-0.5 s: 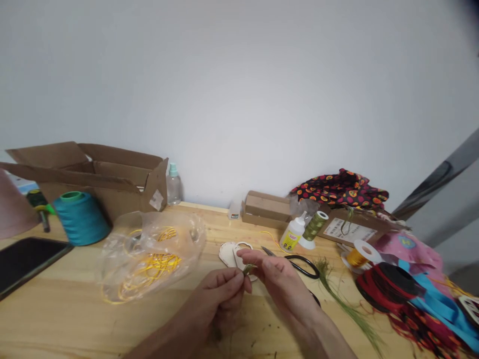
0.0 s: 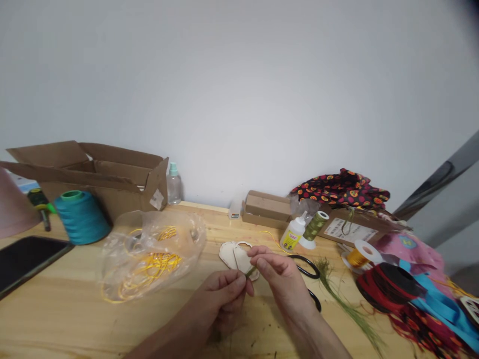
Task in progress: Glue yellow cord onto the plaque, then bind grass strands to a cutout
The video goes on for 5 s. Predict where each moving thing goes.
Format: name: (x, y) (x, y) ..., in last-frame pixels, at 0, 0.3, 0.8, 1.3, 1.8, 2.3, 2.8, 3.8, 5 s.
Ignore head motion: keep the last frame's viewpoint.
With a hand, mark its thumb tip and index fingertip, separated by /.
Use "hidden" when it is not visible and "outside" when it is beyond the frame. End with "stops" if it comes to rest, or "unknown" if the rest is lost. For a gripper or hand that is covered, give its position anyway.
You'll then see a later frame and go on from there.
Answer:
bundle of green grass strands: (242, 283) (243, 283) (221, 289) (223, 297) (225, 300) (228, 288) stops
left hand: (246, 275)/(247, 294) (248, 277)/(248, 295) (239, 260)/(239, 276) (241, 260)/(249, 270) (245, 266)/(239, 291) (241, 262)/(245, 275) (243, 263)/(235, 287) (243, 263)/(232, 289) (248, 266)/(241, 290)
right hand: (256, 260)/(250, 264) (264, 252)/(259, 259) (360, 266)/(354, 277) (242, 250)/(237, 262) (244, 251)/(240, 268) (252, 257)/(246, 257) (247, 269)/(240, 268) (248, 270)/(243, 269) (254, 255)/(250, 261)

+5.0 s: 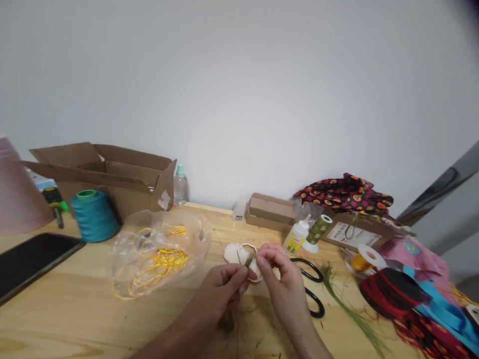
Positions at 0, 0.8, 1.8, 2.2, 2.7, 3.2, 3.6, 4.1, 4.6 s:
left hand: (254, 266)/(247, 289) (251, 270)/(240, 293) (250, 267)/(242, 293) (250, 267)/(240, 294) (252, 265)/(246, 287) (249, 271)/(256, 284) (245, 270)/(253, 283) stops
right hand: (260, 256)/(255, 261) (250, 265)/(243, 272) (253, 262)/(247, 272) (252, 265)/(245, 264) (258, 260)/(255, 254) (255, 270)/(250, 260) (254, 269)/(248, 262) (255, 264)/(251, 267) (257, 269)/(251, 266)

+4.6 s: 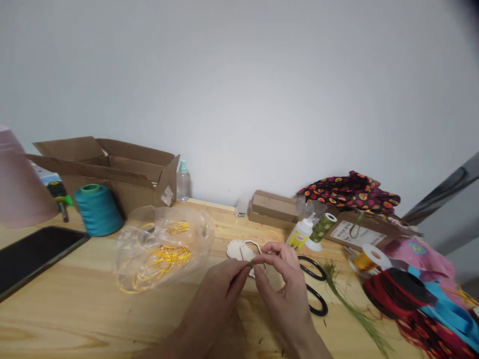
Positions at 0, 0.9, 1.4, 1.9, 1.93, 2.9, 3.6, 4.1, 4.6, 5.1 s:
bundle of green grass strands: (242, 275) (243, 278) (247, 272) (245, 277) (245, 277) (249, 272) (233, 282) (234, 277) (241, 279) (244, 279)
left hand: (251, 268)/(259, 277) (251, 271)/(256, 282) (249, 270)/(253, 284) (249, 272)/(256, 285) (249, 272)/(255, 285) (249, 269)/(252, 283) (243, 260)/(242, 277) (248, 251)/(257, 263) (252, 260)/(251, 279) (254, 260)/(246, 283)
right hand: (260, 266)/(254, 263) (260, 264)/(255, 269) (267, 262)/(262, 263) (261, 265)/(254, 260) (261, 264)/(253, 261) (266, 255)/(259, 257) (344, 242)/(336, 239) (252, 260)/(244, 266) (254, 260)/(250, 263) (258, 261)/(257, 260)

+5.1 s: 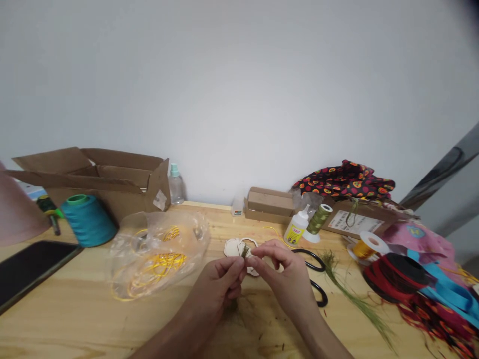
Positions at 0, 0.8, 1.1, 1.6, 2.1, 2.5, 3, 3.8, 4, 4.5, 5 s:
bundle of green grass strands: (238, 277) (238, 277) (239, 277) (239, 278) (240, 278) (239, 278) (240, 283) (276, 269) (280, 268) (293, 266) (253, 279)
left hand: (247, 258)/(241, 281) (249, 257)/(254, 269) (250, 260)/(247, 282) (249, 261)/(242, 286) (253, 263)/(250, 285) (250, 262)/(245, 285) (254, 265)/(244, 293) (250, 273)/(265, 290) (252, 277)/(261, 288) (250, 270)/(254, 259) (253, 264)/(258, 284)
right hand: (252, 258)/(251, 257) (257, 254)/(252, 262) (254, 256)/(248, 264) (250, 259)/(246, 260) (255, 256)/(250, 266) (248, 261)/(245, 272) (251, 262)/(248, 271) (306, 225)/(302, 226) (308, 226)/(302, 227) (289, 235)/(283, 243) (253, 258)/(250, 263)

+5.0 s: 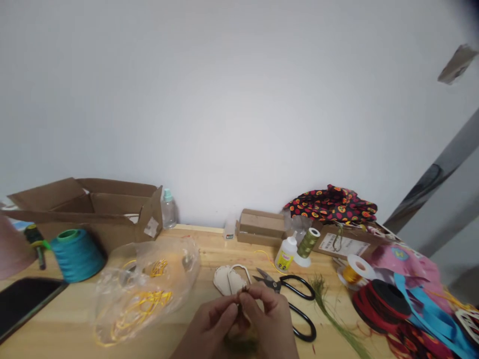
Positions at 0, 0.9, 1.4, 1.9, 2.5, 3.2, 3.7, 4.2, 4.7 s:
bundle of green grass strands: (241, 317) (252, 319) (248, 320) (252, 342) (238, 319) (228, 327) (206, 318) (225, 314) (218, 313)
left hand: (240, 302)/(246, 322) (257, 318)/(245, 349) (252, 311)/(238, 346) (254, 329)/outside (234, 288)/(239, 296) (209, 283)/(207, 276) (202, 283)/(202, 271) (218, 266)/(221, 257) (210, 261)/(213, 254)
right hand: (242, 293)/(238, 300) (275, 315)/(257, 294) (260, 332)/(247, 313) (255, 322)/(244, 329) (245, 346)/outside (269, 358)/outside (279, 349)/outside (258, 337)/outside outside

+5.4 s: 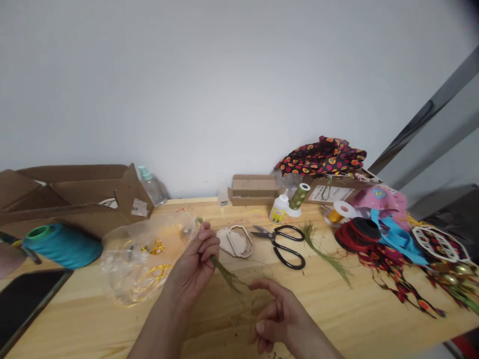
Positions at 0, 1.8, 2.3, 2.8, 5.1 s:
bundle of green grass strands: (219, 264) (241, 288) (238, 284) (241, 292) (250, 286)
left hand: (203, 231)/(203, 226) (243, 267)/(245, 263) (242, 260)/(243, 260) (249, 267)/(254, 274) (261, 280)/(260, 313)

